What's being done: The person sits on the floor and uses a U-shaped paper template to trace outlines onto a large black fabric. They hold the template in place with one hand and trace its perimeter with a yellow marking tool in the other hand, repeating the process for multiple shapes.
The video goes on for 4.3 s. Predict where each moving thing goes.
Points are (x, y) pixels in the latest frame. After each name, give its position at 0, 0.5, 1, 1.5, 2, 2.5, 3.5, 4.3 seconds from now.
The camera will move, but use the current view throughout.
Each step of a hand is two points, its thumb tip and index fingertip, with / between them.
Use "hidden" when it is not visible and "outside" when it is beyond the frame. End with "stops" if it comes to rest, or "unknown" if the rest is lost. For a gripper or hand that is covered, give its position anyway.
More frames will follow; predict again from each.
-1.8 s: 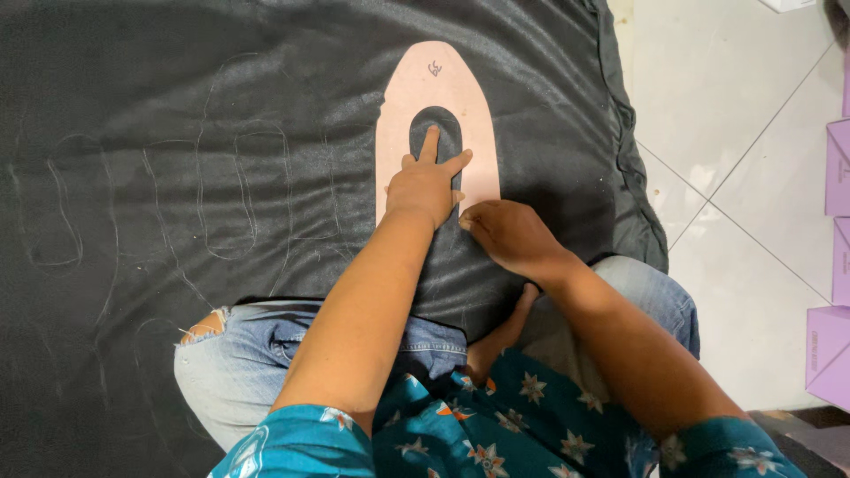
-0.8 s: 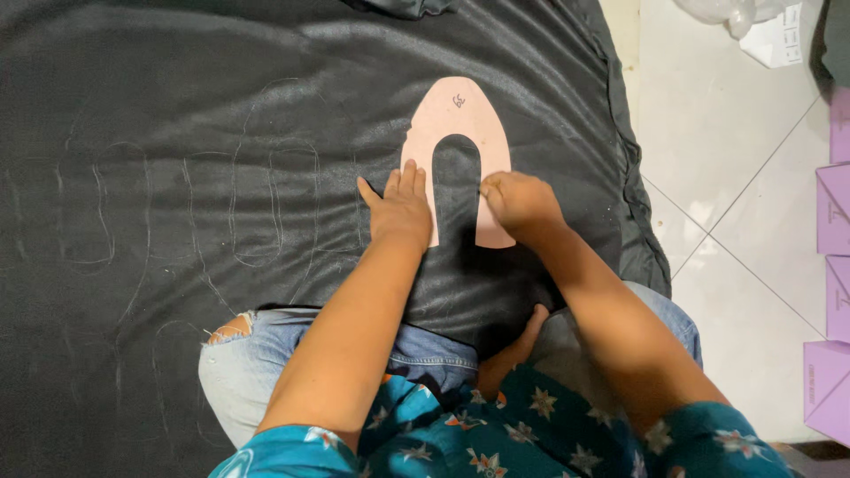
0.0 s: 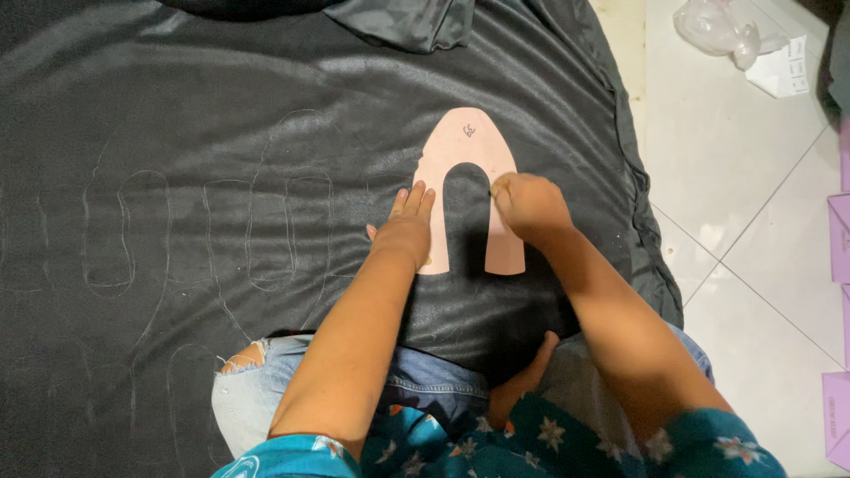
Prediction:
thin yellow marking tool: (498, 190) (501, 168) (485, 149) (487, 149) (454, 161) (458, 163) (449, 202) (462, 250)
right hand: (501, 184)/(499, 187) (498, 167)/(495, 170) (483, 151)/(480, 152) (481, 152)/(479, 154) (452, 161)/(451, 161) (459, 164)/(455, 163) (447, 206)/(446, 202) (461, 254)/(456, 249)

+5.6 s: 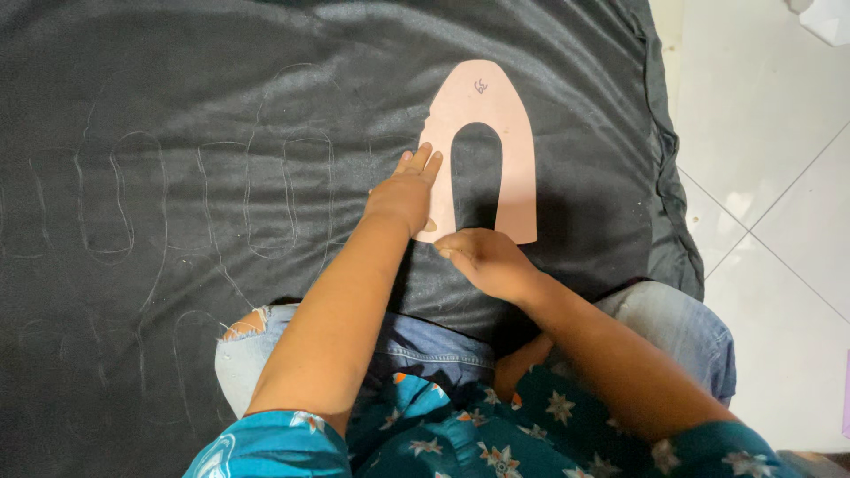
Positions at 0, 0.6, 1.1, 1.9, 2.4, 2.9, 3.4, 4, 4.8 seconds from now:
pink U-shaped paper template: (478, 108) (478, 108) (478, 108) (478, 108) (478, 108) (478, 108) (478, 108) (463, 109) (296, 129)
thin yellow marking tool: (444, 247) (443, 244) (424, 245) (465, 243) (433, 248) (425, 248) (504, 219) (557, 267) (523, 213)
left hand: (423, 232)/(441, 153) (413, 229)/(435, 153) (411, 231)/(435, 154) (414, 233)/(436, 157) (413, 234)/(434, 156) (415, 233)/(435, 156) (424, 233)/(431, 169) (429, 249)/(422, 234) (199, 223)/(132, 218)
right hand: (452, 251)/(444, 246) (447, 251)/(436, 245) (436, 255)/(426, 247) (466, 248)/(461, 242) (437, 255)/(431, 249) (433, 256)/(424, 247) (500, 231)/(501, 232) (554, 267)/(548, 265) (509, 207)/(500, 218)

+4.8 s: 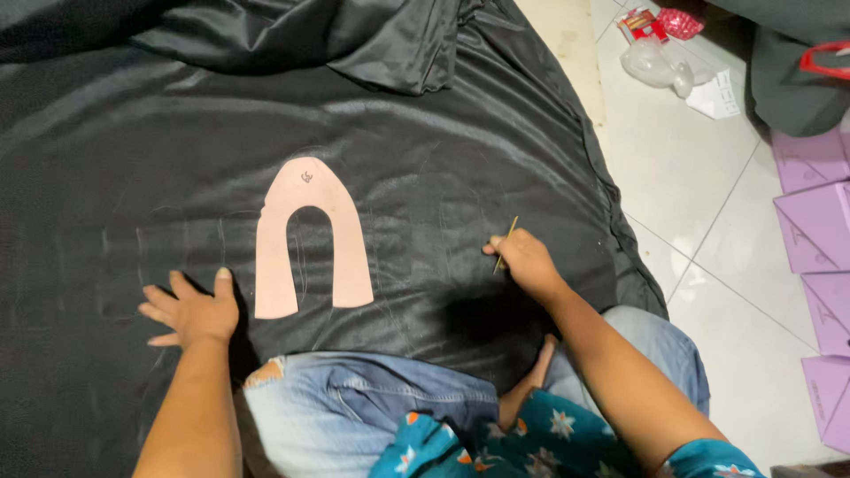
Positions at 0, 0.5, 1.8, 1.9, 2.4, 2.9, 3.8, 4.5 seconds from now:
pink U-shaped paper template: (309, 195) (309, 195) (309, 195) (309, 195) (309, 195) (309, 195) (367, 225) (346, 212)
thin yellow marking tool: (506, 244) (454, 139) (449, 137) (448, 137) (440, 224) (452, 344) (449, 304) (364, 247)
left hand: (232, 268)/(171, 266) (242, 229)/(194, 215) (241, 231)/(194, 215) (242, 230)/(195, 215) (239, 240)/(194, 223) (399, 343)/(406, 316) (365, 351)/(363, 321) (264, 201)/(240, 167)
right hand: (494, 240)/(487, 251) (451, 135)/(450, 132) (443, 133)/(445, 134) (442, 133)/(443, 135) (440, 224)/(438, 223) (437, 342)/(444, 341) (431, 309)/(434, 311) (359, 248)/(368, 254)

